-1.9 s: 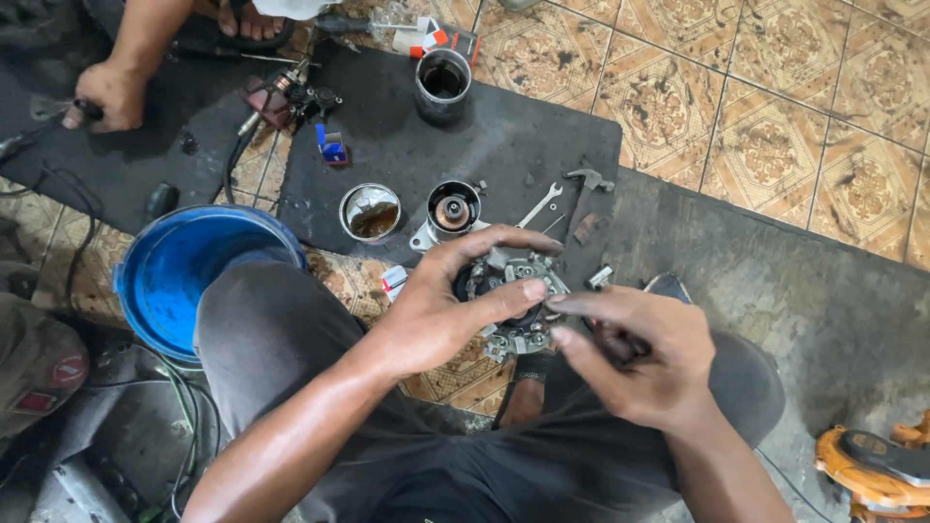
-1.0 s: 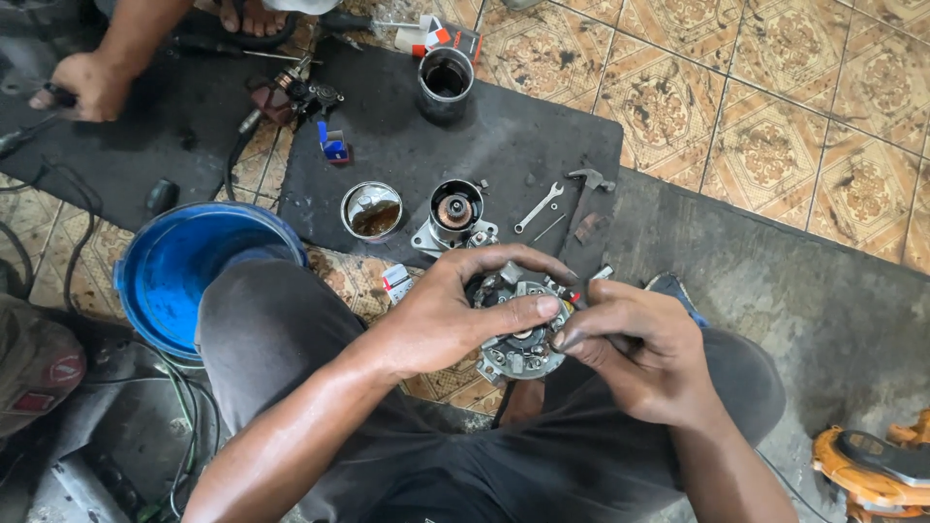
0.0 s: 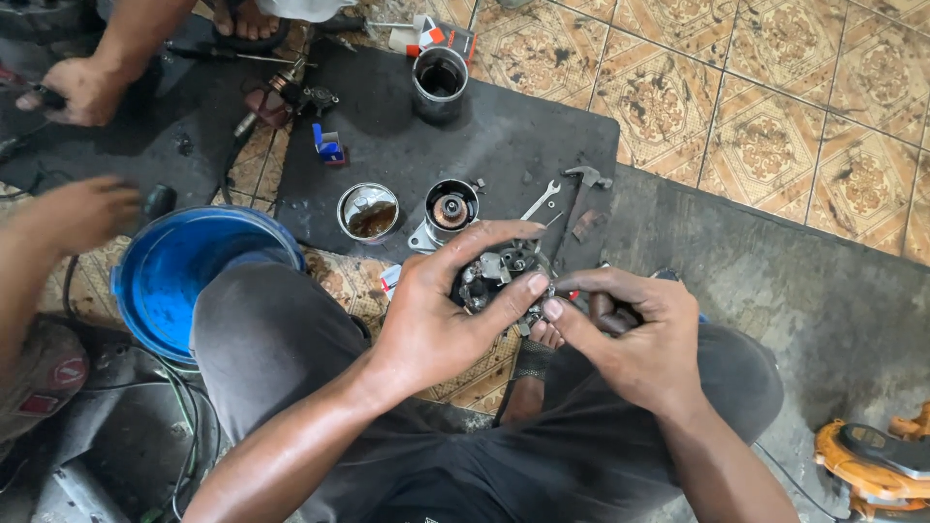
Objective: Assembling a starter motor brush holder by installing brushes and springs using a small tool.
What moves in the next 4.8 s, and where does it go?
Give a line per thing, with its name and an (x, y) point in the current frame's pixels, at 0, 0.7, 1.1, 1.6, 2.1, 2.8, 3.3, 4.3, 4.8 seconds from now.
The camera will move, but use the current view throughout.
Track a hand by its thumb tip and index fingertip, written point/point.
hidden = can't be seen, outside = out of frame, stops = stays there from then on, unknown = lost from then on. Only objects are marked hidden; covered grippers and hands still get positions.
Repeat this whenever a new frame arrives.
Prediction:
carbon brush with copper lead: (604, 307) (602, 303) (601, 303) (622, 306) (630, 304) (643, 300) (656, 286) (655, 291) (646, 294)
small metal coil spring: (546, 298) (550, 297) (552, 297) (567, 298) (604, 300) (590, 293) (600, 280) (604, 282) (593, 287)
left hand: (535, 289)/(534, 235) (536, 290)/(537, 239) (538, 292)/(538, 241) (525, 278)/(524, 227) (518, 270)/(534, 245) stops
right hand: (554, 311)/(559, 291) (555, 314)/(559, 297) (560, 314)/(561, 297) (580, 318)/(577, 302) (622, 310)/(611, 301) (602, 296)/(592, 290) (617, 282)/(619, 278) (617, 290)/(620, 285) (603, 295)/(606, 291)

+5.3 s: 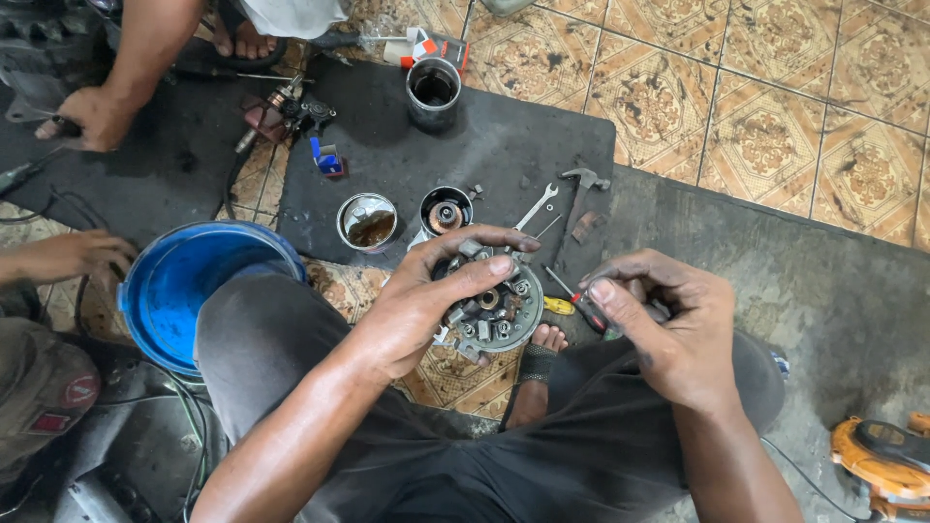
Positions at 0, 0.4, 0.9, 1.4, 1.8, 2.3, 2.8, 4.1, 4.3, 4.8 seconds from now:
round metal brush holder plate: (488, 299) (487, 300) (500, 316) (511, 326) (515, 332) (512, 332) (506, 335) (520, 342) stops
small metal coil spring: (586, 285) (586, 284) (534, 313) hidden hidden hidden hidden hidden hidden hidden
left hand: (505, 268)/(526, 251) (504, 269)/(527, 251) (521, 284)/(545, 275) (536, 301)/(550, 290) (541, 310)/(554, 302) (538, 308)/(554, 300) (534, 306)/(553, 300) (547, 321)/(556, 308) stops
right hand: (600, 295)/(595, 285) (600, 294)/(595, 286) (549, 356)/(536, 321) (557, 343)/(541, 332) (557, 349)/(546, 338) (550, 346)/(544, 342) (559, 350)/(546, 326) (552, 377)/(542, 365) (550, 377)/(543, 364) (556, 379)/(552, 367)

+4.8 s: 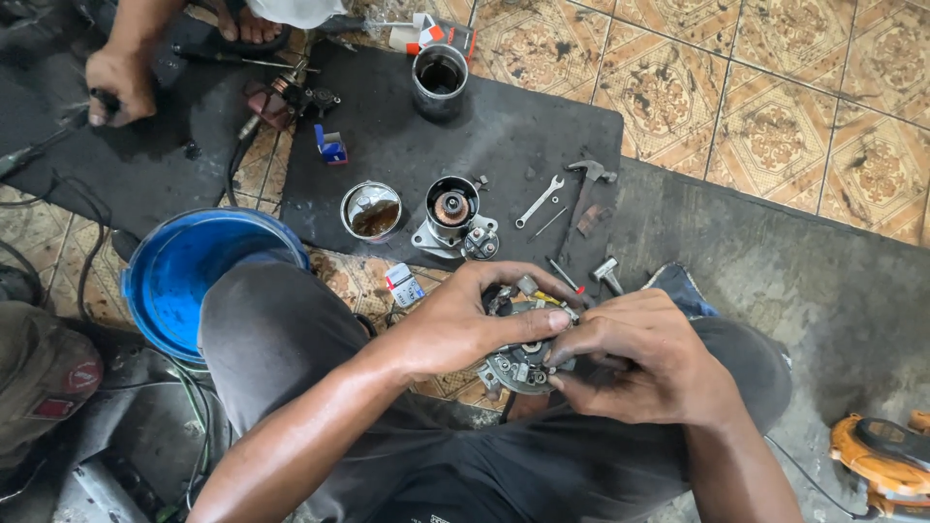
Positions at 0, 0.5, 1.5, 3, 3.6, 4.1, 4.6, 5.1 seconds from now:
round metal brush holder plate: (527, 341) (527, 339) (526, 327) (516, 302) (522, 312) (527, 318) (517, 321) (510, 308)
left hand: (559, 323)/(568, 308) (558, 322)/(571, 308) (555, 313)/(564, 298) (545, 302)/(543, 260) (548, 311)/(549, 271) (552, 315)/(553, 279) (545, 310)/(549, 289) (536, 292)/(545, 272)
right hand: (562, 375)/(559, 364) (558, 374)/(561, 364) (566, 349)/(555, 336) (572, 345)/(562, 328) (557, 367)/(563, 324) (553, 372)/(563, 339) (559, 355)/(548, 341) (559, 340)/(549, 318)

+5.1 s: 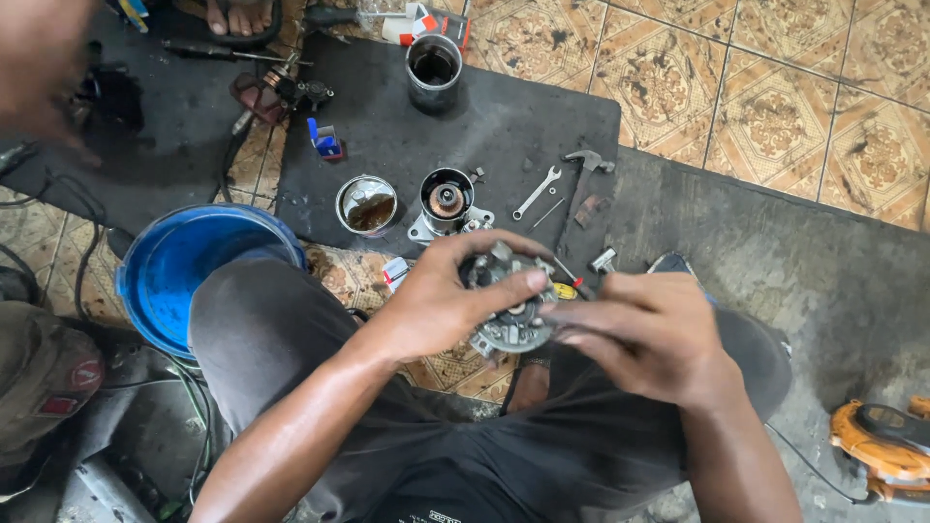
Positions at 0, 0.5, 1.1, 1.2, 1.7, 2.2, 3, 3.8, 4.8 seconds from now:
carbon brush with copper lead: hidden (631, 316) (611, 328) (610, 328) (613, 331) (613, 330) (614, 331) (614, 331) (605, 319)
left hand: (536, 285)/(545, 266) (508, 254)/(539, 252) (502, 260)/(544, 268) (502, 262)/(544, 270) (506, 272)/(547, 280) (507, 273)/(551, 282) (508, 274)/(548, 289) (508, 272)/(549, 286) (509, 272)/(546, 280)
right hand: (559, 334)/(549, 312) (569, 314)/(584, 289) (562, 327)/(569, 304) (561, 329)/(571, 305) (559, 329)/(570, 303) (562, 329)/(571, 301) (562, 328)/(570, 301) (562, 329)/(569, 304) (559, 318)/(574, 293)

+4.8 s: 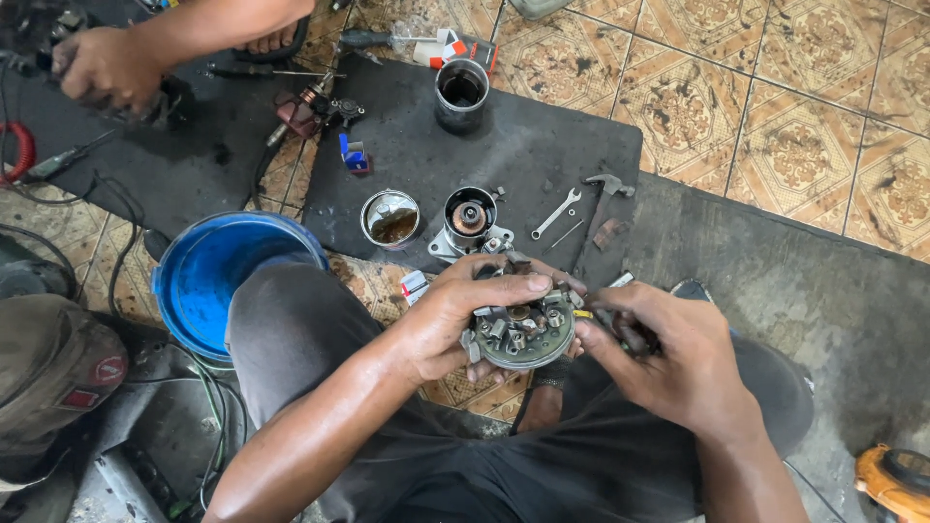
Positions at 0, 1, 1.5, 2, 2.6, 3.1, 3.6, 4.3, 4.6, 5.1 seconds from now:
round metal brush holder plate: (520, 320) (520, 318) (520, 319) (520, 318) (519, 318) (526, 296) (525, 283) (529, 276) (532, 269) (535, 269)
carbon brush with copper lead: (631, 336) (607, 322) (610, 318) (603, 310) (595, 302) (631, 290) (622, 311) (608, 329) (604, 333) (599, 332)
left hand: (536, 284)/(573, 293) (534, 282)/(567, 292) (532, 280)/(572, 292) (533, 278)/(570, 292) (534, 278)/(572, 282) (539, 263)/(560, 248) (535, 256)/(546, 229) (542, 266)/(541, 218) (570, 311)/(545, 213) (566, 307)/(546, 212)
right hand: (583, 332)/(600, 308) (580, 334)/(585, 300) (583, 327)/(580, 297) (597, 320)/(582, 301) (614, 302)/(604, 286) (637, 300)/(653, 269) (640, 332)/(633, 299) (621, 350)/(620, 311) (626, 349)/(625, 331) (605, 347)/(614, 326)

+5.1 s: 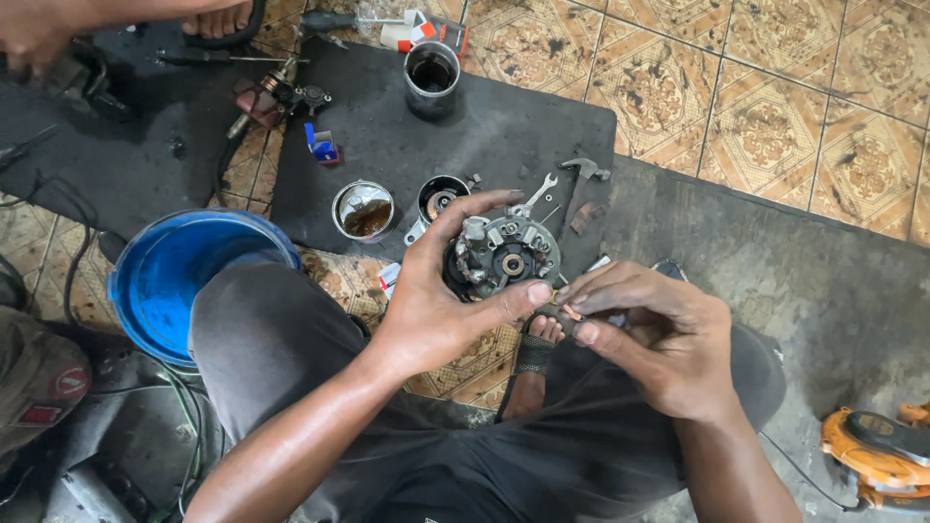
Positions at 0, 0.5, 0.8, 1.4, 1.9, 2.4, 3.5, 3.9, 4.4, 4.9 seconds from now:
round metal brush holder plate: (507, 261) (504, 260) (504, 263) (507, 266) (511, 278) (504, 296) (512, 292) (511, 286) stops
carbon brush with copper lead: (573, 321) (574, 321) (578, 320) (591, 305) (588, 303) (578, 323) (560, 313) (561, 308) stops
left hand: (539, 298)/(515, 202) (540, 297)/(516, 202) (520, 262)/(516, 208) (513, 255)/(523, 213) (516, 257)/(535, 228) (515, 255)/(542, 263) (523, 260)/(542, 264) (518, 256)/(539, 269) (515, 249)/(533, 261) (513, 250)/(535, 256)
right hand: (579, 335)/(587, 314) (580, 335)/(588, 316) (593, 320)/(612, 295) (583, 338)/(589, 276) (578, 332)/(583, 281) (565, 357)/(573, 293) (555, 340)/(560, 291) (557, 335)/(564, 286) (560, 326)/(561, 284) (551, 333)/(559, 285)

